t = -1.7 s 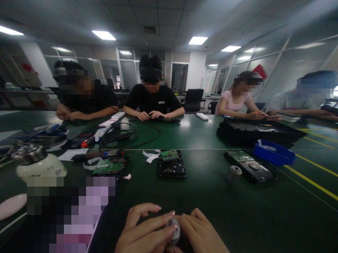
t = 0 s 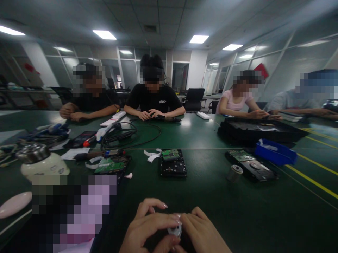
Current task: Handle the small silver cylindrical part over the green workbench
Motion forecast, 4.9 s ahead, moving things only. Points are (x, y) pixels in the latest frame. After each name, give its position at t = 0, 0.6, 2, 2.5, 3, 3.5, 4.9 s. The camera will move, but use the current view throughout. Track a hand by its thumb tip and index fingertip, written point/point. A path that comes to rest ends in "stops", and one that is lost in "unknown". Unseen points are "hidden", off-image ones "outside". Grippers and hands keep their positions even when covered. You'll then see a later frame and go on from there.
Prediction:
small silver cylindrical part: (175, 231) (174, 228) (174, 231) (176, 226) (177, 222) (177, 218) (175, 225)
left hand: (173, 237)/(177, 224) (171, 234)/(178, 232) (165, 223)/(175, 216) (171, 233)/(182, 230) unknown
right hand: (174, 246)/(171, 230) (175, 244)/(174, 236) (171, 247)/(169, 226) (174, 239)/(173, 231) unknown

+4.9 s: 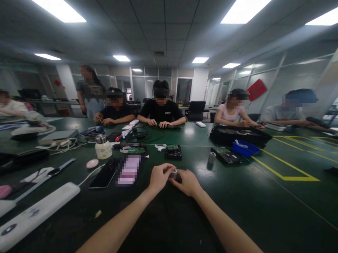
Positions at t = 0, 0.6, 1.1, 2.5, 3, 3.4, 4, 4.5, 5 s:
left hand: (175, 167)/(175, 165) (172, 164)/(172, 160) (168, 164)/(167, 161) (175, 164)/(175, 161) (168, 164)/(166, 160) (177, 166)/(177, 164) (174, 162)/(174, 159) (169, 163)/(168, 158) (175, 165)/(174, 161)

